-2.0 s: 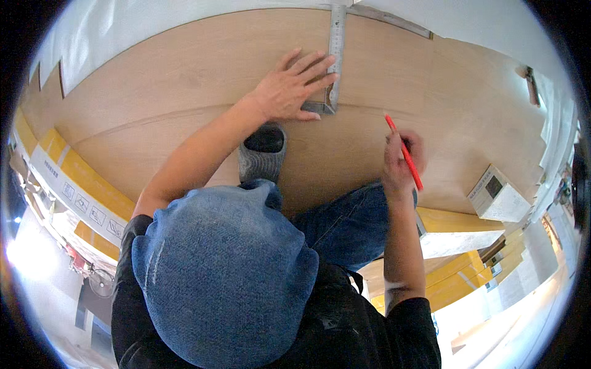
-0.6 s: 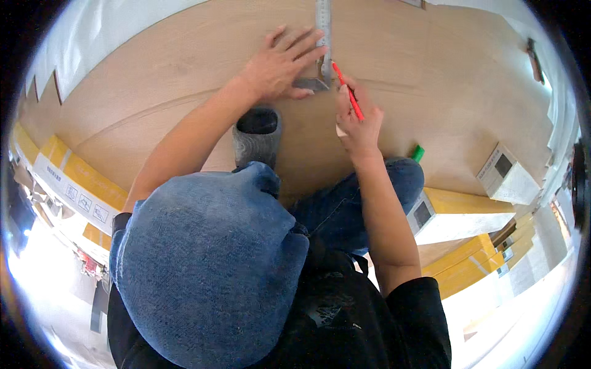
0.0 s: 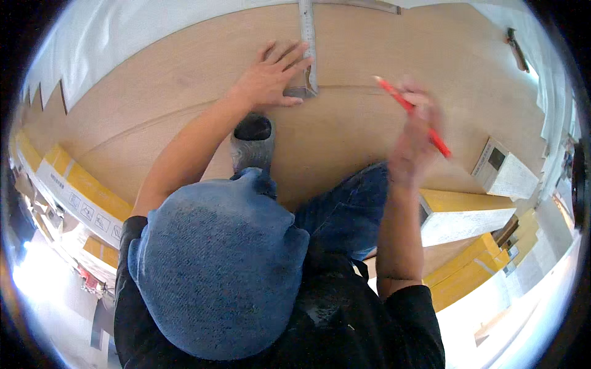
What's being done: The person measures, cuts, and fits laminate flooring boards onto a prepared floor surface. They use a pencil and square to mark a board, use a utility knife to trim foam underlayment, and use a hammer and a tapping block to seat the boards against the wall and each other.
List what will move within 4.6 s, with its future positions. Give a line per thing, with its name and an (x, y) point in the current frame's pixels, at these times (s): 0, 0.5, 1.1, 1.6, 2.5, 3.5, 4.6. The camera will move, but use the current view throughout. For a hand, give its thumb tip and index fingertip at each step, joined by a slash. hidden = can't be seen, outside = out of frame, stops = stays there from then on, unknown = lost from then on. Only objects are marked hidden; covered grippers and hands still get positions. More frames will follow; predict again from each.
red pencil: (413, 115) outside (427, 363) (463, 65) (457, 23) stops
metal try square: (309, 54) (313, 60) (388, 99) (363, 125) stops
left hand: (299, 98)/(311, 59) (288, 109)/(285, 92) (344, 138)/(358, 128) (309, 154)/(329, 137) (254, 121)/(266, 100) (244, 123)/(255, 103) (243, 119)/(254, 102)
right hand: (420, 110)/(407, 88) outside outside (462, 54)/(454, 56) (413, 9)/(412, 8) (415, 13)/(417, 15) (418, 14)/(418, 17)

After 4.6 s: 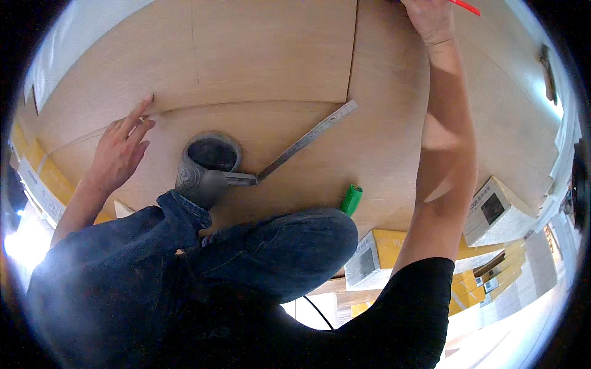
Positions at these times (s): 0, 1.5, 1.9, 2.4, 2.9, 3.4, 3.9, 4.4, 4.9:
red pencil: (462, 5) (255, 156) (271, 196) (274, 175) (348, 168) (348, 167) (350, 183) (347, 94) (341, 102)
metal try square: (297, 147) (309, 122) (336, 162) (308, 109) (304, 93) (304, 92) (309, 90) stops
laminate flooring board: (159, 57) (158, 45) (141, 70) (151, 83) stops
left hand: (140, 146)/(148, 126) (151, 83)/(138, 42) (162, 102)/(151, 60) (245, 155)/(253, 133) (257, 151)/(260, 134) (256, 150)/(264, 132) (270, 155)/(307, 116) stops
right hand: outside (252, 156)/(255, 149) (271, 194)/(268, 172) (272, 174)/(276, 152) (344, 156)/(356, 150) (342, 154)/(353, 147) (350, 167)/(360, 149) (341, 88)/(348, 76) (333, 99)/(338, 86)

